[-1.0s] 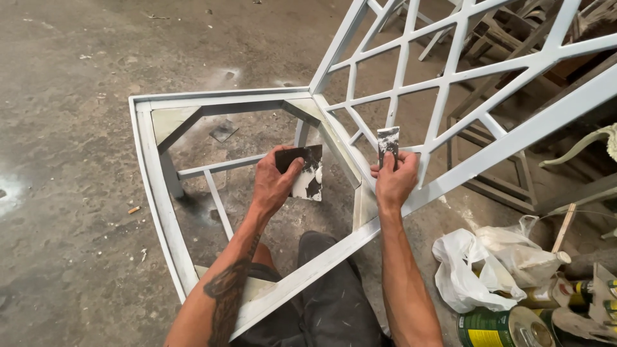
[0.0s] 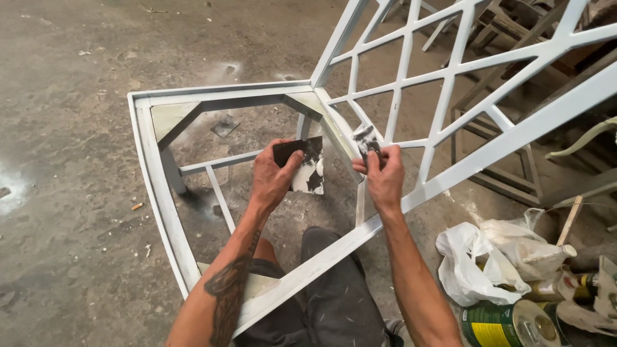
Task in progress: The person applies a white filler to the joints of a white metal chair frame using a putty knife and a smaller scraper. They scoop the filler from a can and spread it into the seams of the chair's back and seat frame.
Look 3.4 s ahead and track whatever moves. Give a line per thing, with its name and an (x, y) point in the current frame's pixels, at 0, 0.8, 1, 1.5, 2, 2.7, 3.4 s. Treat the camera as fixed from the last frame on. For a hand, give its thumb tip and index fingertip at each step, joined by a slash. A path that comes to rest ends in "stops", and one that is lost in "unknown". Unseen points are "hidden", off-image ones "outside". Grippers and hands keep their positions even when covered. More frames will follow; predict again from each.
wide putty knife with white filler: (302, 165) (308, 166) (310, 165) (309, 168) (310, 165) (298, 157) (268, 129)
small narrow scraper: (367, 144) (368, 174) (363, 175) (342, 183) (346, 180) (392, 216) (345, 155)
left hand: (303, 155)/(299, 147) (308, 152)/(301, 149) (309, 152)/(302, 149) (300, 153)/(294, 146) (305, 154)/(304, 148) (290, 149)/(283, 144) (260, 117)/(257, 114)
right hand: (372, 150)/(374, 151) (377, 177)/(370, 169) (370, 181)/(365, 171) (346, 192)/(342, 175) (356, 196)/(345, 177) (405, 225)/(390, 212) (347, 171)/(344, 153)

